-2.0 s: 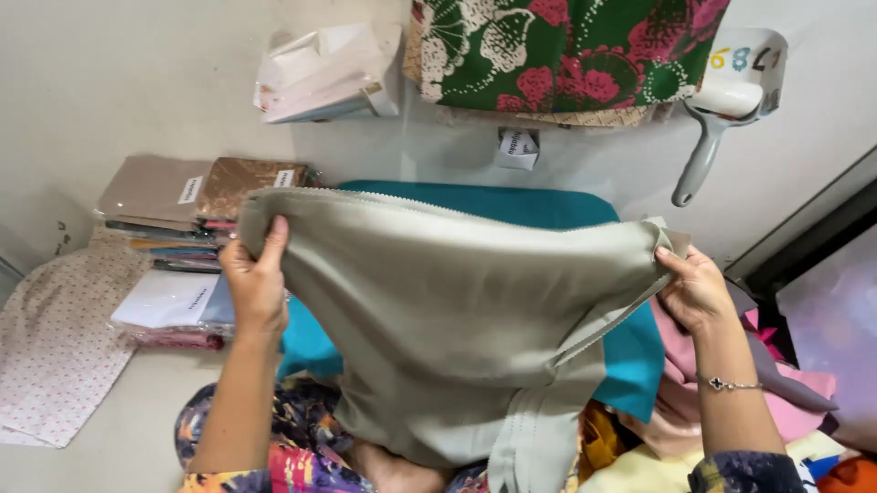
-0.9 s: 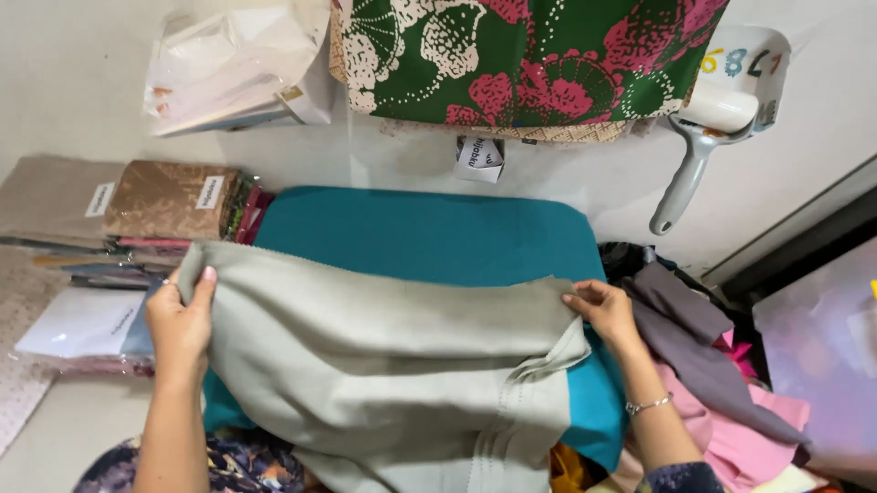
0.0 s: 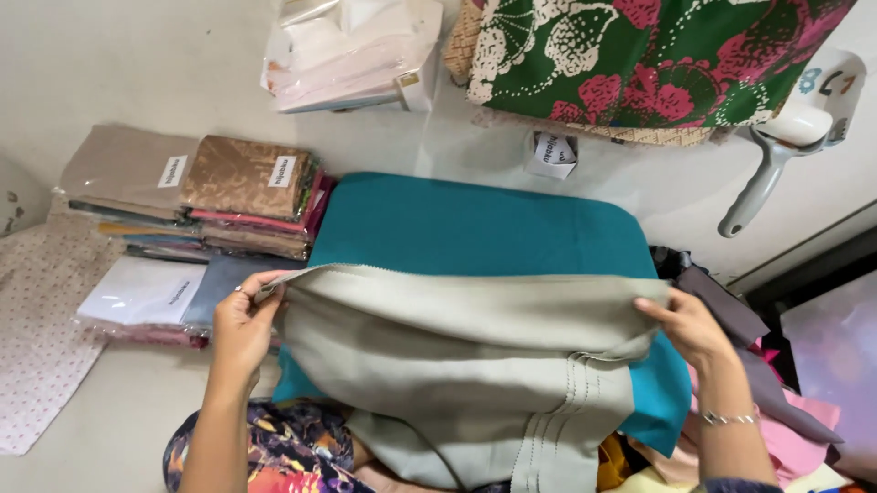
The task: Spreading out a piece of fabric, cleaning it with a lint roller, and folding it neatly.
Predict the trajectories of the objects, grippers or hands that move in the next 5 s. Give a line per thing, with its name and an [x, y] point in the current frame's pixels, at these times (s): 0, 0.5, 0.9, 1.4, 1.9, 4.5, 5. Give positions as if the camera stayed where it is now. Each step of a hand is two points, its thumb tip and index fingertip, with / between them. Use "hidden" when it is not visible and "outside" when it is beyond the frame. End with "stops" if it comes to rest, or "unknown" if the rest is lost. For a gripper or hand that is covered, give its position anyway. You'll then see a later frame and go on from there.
sage green fabric: [466, 359] [386, 456] [554, 348] [496, 262] [485, 281] [484, 306] [488, 281]
left hand: [279, 291]/[288, 275] [98, 416]/[107, 402] [253, 220]/[241, 196] [348, 193]/[348, 175] [362, 203]/[344, 191] [347, 341]/[340, 324] [362, 213]/[343, 202]

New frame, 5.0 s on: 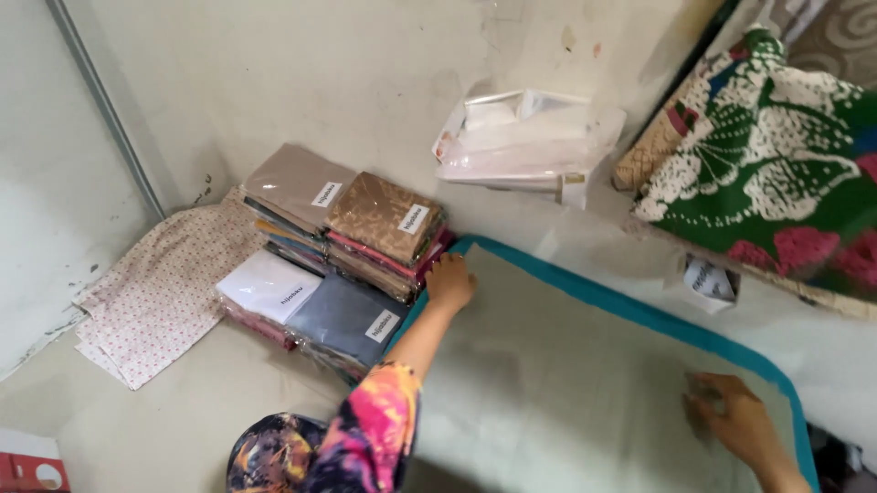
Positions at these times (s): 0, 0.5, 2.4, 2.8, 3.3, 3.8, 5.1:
sage green fabric: [582, 390] [578, 384] [650, 404] [590, 385] [587, 406] [586, 426] [585, 394]
left hand: [470, 275]/[455, 260] [513, 272]/[509, 263] [491, 266]/[485, 246] [506, 274]/[489, 234] [384, 421]/[368, 400] [375, 444]/[378, 445] [477, 338]/[459, 306]
right hand: [697, 403]/[697, 379] [601, 342]/[613, 281] outside [749, 381]/[796, 360] outside outside outside

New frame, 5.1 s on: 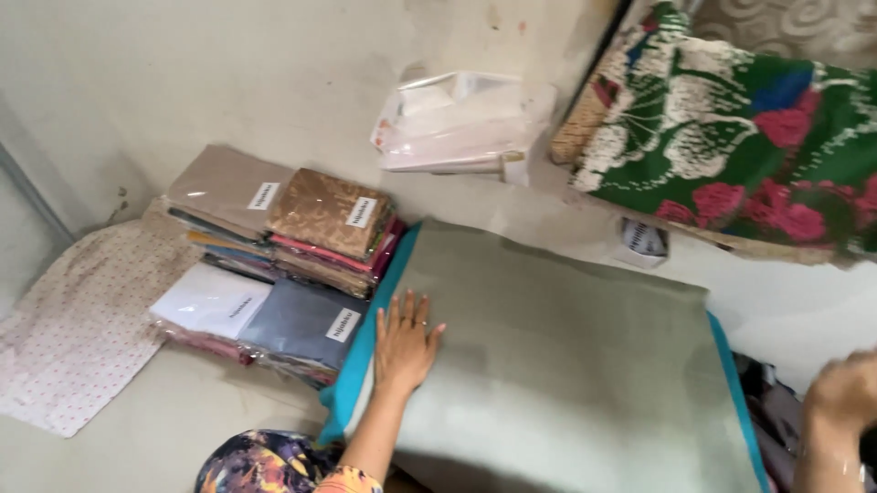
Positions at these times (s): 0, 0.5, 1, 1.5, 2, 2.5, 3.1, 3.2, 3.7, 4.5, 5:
lint roller with gray handle: hidden [475, 319] [459, 274] [450, 248] [453, 254] [503, 265] [552, 297] [558, 309] [597, 314] [671, 336] [684, 340]
right hand: [856, 352]/[852, 343] [487, 362]/[494, 319] [467, 294]/[473, 273] [451, 275]/[461, 250] [462, 283]/[463, 261] [512, 299]/[513, 274] [559, 329]/[560, 305] [566, 342]/[567, 316] [598, 349]/[606, 322] [670, 364]/[680, 348] [679, 371]/[697, 357]

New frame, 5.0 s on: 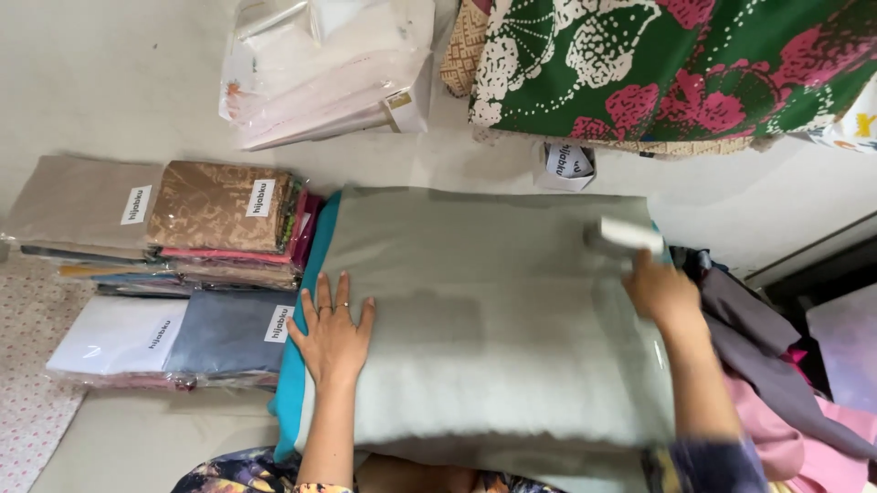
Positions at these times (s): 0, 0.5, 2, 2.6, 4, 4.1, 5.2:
lint roller with gray handle: [633, 248] [637, 229] [430, 290] [350, 277] [512, 377] [520, 376] [604, 276]
left hand: [371, 303]/[344, 277] [372, 304]/[342, 275] [340, 294]/[331, 277] [291, 319]/[286, 283] [400, 336]/[365, 299] [402, 339]/[366, 299] [397, 334]/[368, 298]
right hand: [633, 280]/[648, 261] [637, 265]/[649, 236] [453, 337]/[449, 300] [372, 316]/[370, 275] [535, 427]/[517, 368] [545, 431]/[528, 373] [611, 311]/[614, 277]

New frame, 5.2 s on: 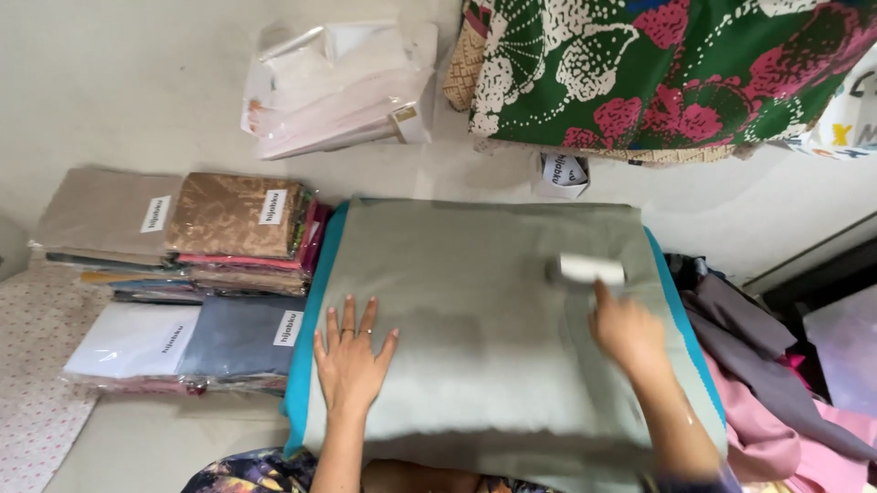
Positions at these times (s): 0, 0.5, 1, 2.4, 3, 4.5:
lint roller with gray handle: [595, 281] [634, 229] [672, 326] [393, 356] [377, 229] [595, 304]
left hand: [397, 335]/[369, 300] [396, 335]/[370, 300] [397, 335]/[371, 300] [325, 335]/[317, 298] [381, 326]/[355, 299] [383, 330]/[351, 299]
right hand: [602, 314]/[604, 281] [636, 254]/[640, 229] [678, 368]/[681, 332] [425, 409]/[401, 364] [393, 255]/[382, 234] [602, 333]/[605, 300]

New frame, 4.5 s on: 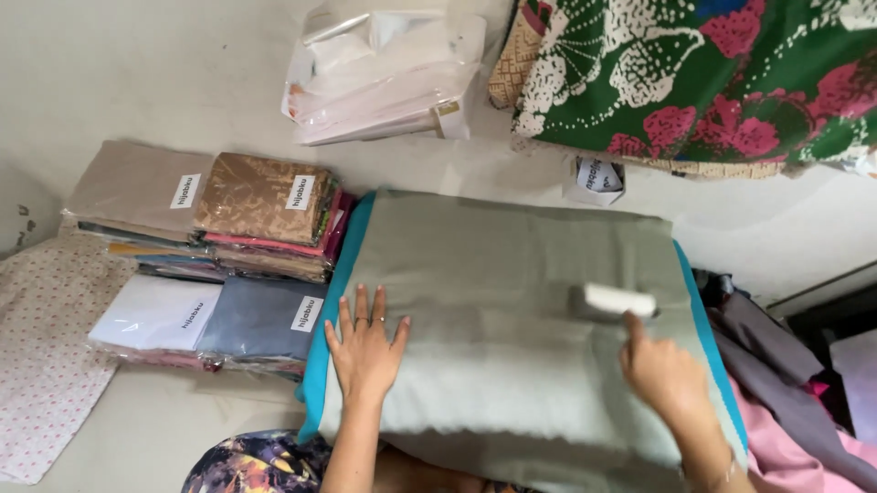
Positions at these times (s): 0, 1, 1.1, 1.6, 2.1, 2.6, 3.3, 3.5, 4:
sage green fabric: [521, 336] [521, 336] [521, 336] [521, 336] [521, 336] [523, 321] [532, 319] [537, 356] [536, 398]
lint roller with gray handle: [623, 314] outside outside outside outside stops
left hand: [407, 324]/[377, 290] [408, 326]/[379, 292] [407, 326]/[377, 292] [398, 309]/[370, 279] [373, 248]/[357, 237] [383, 211]/[368, 204] [375, 208]/[373, 204] [345, 283]/[350, 265] [325, 389]/[349, 378]
right hand: [631, 344]/[635, 311] [861, 313]/outside outside outside [714, 282]/[707, 279] [640, 257]/[668, 258] [691, 256]/[692, 255] [730, 319]/[732, 313] [734, 405]/[724, 387]

